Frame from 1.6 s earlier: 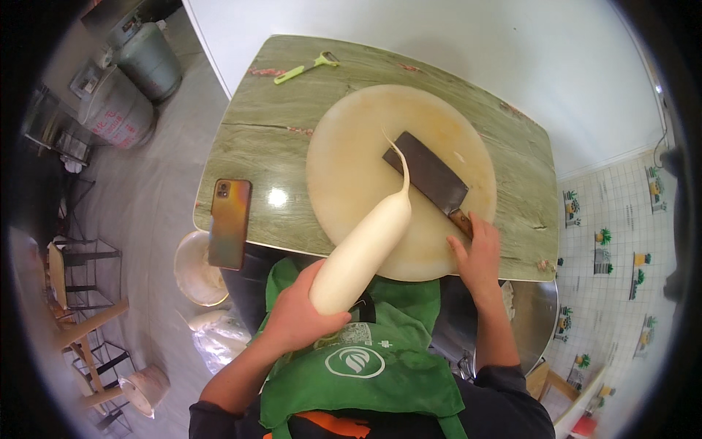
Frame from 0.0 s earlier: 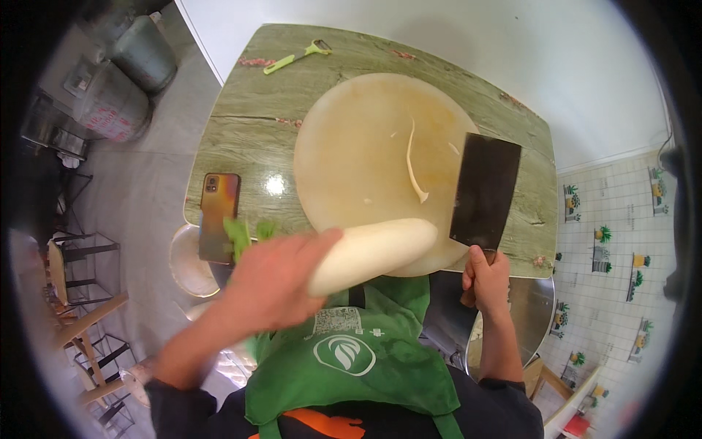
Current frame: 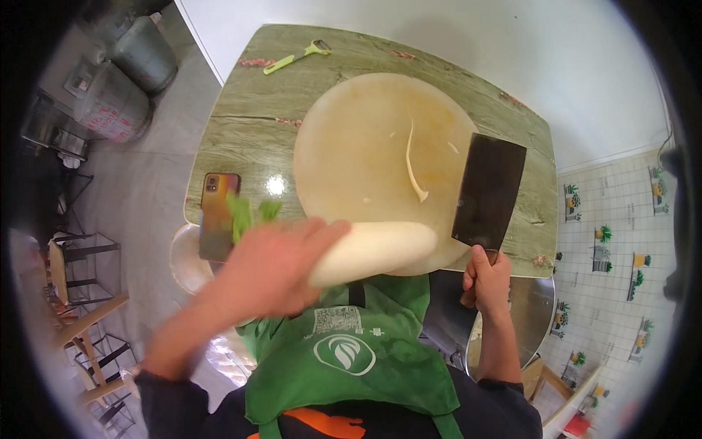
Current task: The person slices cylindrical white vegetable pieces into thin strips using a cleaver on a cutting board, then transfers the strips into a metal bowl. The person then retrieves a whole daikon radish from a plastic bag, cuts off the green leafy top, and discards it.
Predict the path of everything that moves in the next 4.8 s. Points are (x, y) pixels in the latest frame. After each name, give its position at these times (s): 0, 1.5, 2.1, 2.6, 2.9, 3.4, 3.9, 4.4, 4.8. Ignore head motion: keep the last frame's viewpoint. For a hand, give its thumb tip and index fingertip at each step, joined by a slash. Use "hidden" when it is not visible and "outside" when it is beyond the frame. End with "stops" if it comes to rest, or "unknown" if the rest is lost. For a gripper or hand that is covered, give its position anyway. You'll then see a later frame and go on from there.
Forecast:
cleaver with wooden handle: (487, 200) (435, 228) (407, 217) (469, 223) (470, 239) (474, 250) (485, 213) (462, 190) (461, 186)
large white daikon radish: (356, 251) (347, 232) (346, 233) (292, 158) (370, 59) (373, 44) stops
leafy green radish top: (251, 214) (382, 175) (394, 191) (394, 191) (394, 191) (394, 191) (379, 136) (131, 273) (214, 249)
long thin radish root tail: (411, 166) (411, 166) (411, 166) (411, 166) (411, 166) (411, 166) (462, 167) (109, 244) hidden
left hand: (315, 279)/(342, 230) (326, 279)/(335, 215) (322, 282)/(332, 222) (283, 227)/(262, 144) (349, 83)/(366, 42) (391, 185)/(404, 138) (359, 155)/(362, 127) (135, 271)/(128, 266) (202, 296)/(192, 297)
right hand: (474, 244)/(474, 260) (465, 279)/(466, 278) (434, 259)/(444, 265) (446, 262)/(442, 281) (453, 268)/(448, 277) (453, 283)/(450, 292) (475, 244)/(470, 254) (467, 216)/(467, 230) (474, 200)/(474, 222)

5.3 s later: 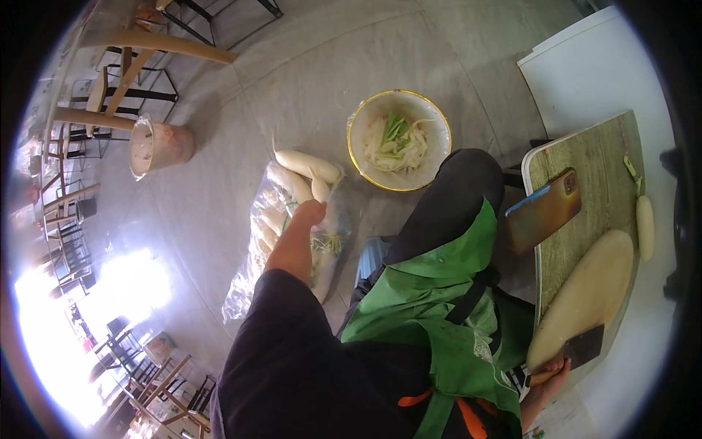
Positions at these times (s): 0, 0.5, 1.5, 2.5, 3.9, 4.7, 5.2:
cleaver with wooden handle: (580, 349) (578, 350) (575, 357) (565, 327) (560, 360) (570, 331) (571, 360)
smaller white daikon radish: (319, 198) (331, 195) (581, 281) (576, 317) (579, 340) (574, 331) (629, 294)
short green radish stem top: hidden hidden (566, 400) (563, 296) (594, 335) stops
left hand: (324, 203)/(314, 206) (342, 197)/(320, 193) (566, 337)/(574, 211) (552, 322)/(567, 298) (545, 331)/(579, 316) (536, 321)/(575, 311) (600, 278)/(632, 263)
right hand: (571, 358)/(561, 367) (571, 360)/(564, 367) (553, 367)/(545, 370) (542, 361)/(533, 366) (537, 396)/(536, 393) (548, 367)/(543, 374) (546, 375)/(538, 375)

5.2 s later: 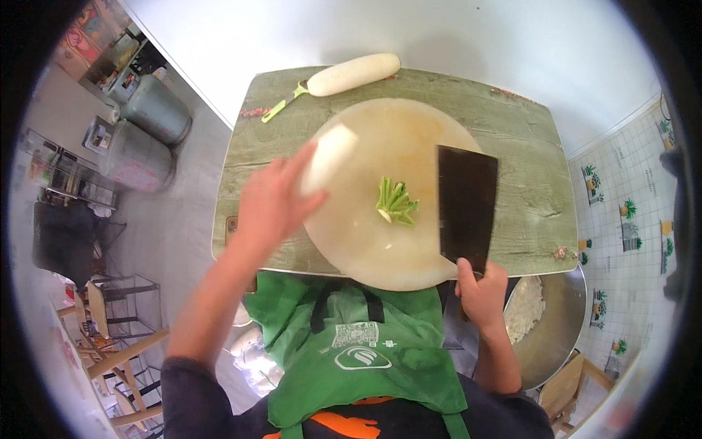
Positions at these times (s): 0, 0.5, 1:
cleaver with wooden handle: (466, 215) (474, 171) (503, 206)
smaller white daikon radish: (315, 170) (341, 94) (335, 97)
left hand: (317, 199)/(311, 147) (350, 109)/(355, 84) (384, 237)/(372, 190)
right hand: (458, 262)/(461, 268) (490, 206)/(493, 204) (501, 244)/(502, 256)

